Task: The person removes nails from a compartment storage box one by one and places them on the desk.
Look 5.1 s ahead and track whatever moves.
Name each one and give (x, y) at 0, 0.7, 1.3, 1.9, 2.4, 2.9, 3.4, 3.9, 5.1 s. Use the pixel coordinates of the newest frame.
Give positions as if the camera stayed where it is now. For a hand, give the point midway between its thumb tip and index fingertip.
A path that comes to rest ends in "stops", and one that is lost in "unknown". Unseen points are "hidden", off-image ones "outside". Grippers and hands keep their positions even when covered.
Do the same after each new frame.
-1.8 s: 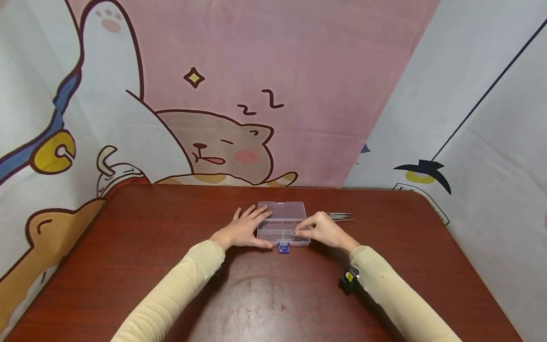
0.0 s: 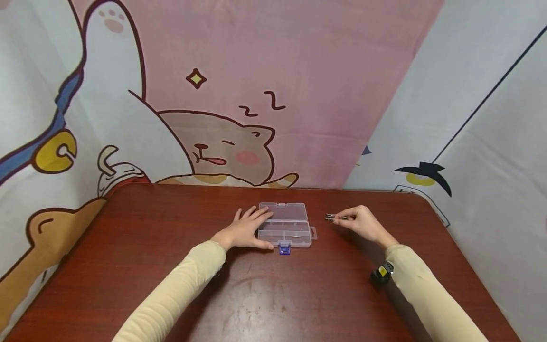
small metal nail: (297, 237) (297, 237) (297, 237) (297, 237) (297, 237) (297, 237) (296, 237) (296, 238) (306, 230)
right hand: (341, 222) (342, 226) (340, 224) (321, 231) (309, 237) (304, 238) (304, 238) (302, 239) (314, 233)

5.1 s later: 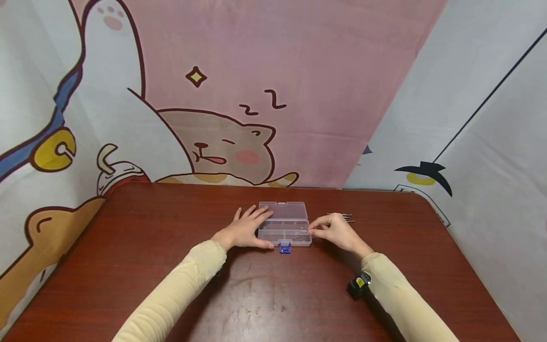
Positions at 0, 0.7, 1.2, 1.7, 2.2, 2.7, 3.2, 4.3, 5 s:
small metal nail: (306, 230) (324, 228) (333, 226) (338, 224) (338, 223) (338, 223) hidden hidden hidden
right hand: (314, 233) (333, 230) (343, 228) (350, 225) (350, 224) (349, 225) (337, 229) (312, 235) (303, 239)

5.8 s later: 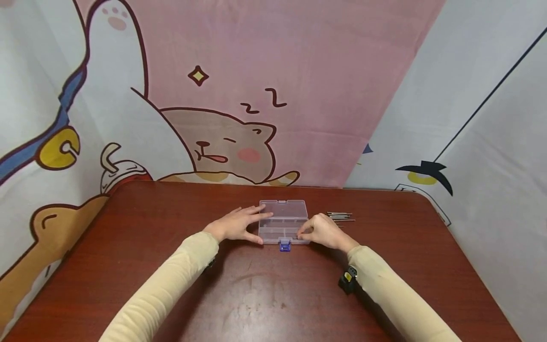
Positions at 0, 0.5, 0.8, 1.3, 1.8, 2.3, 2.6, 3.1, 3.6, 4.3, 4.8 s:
small metal nail: (297, 237) (298, 236) (303, 227) (319, 223) (331, 220) (336, 223) (336, 225) (337, 225) hidden hidden hidden
right hand: (303, 237) (305, 237) (311, 230) (328, 225) (340, 223) (345, 223) (344, 225) (345, 226) (343, 224) (313, 228) (301, 230)

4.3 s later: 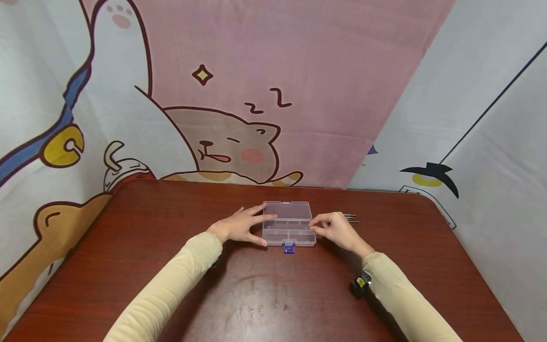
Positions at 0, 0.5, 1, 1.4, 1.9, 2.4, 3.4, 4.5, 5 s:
small metal nail: hidden hidden hidden hidden hidden (269, 239) (276, 235) (321, 228) (338, 227)
right hand: (317, 229) (304, 231) (291, 234) (280, 235) (277, 240) (276, 241) (281, 236) (329, 228) (347, 227)

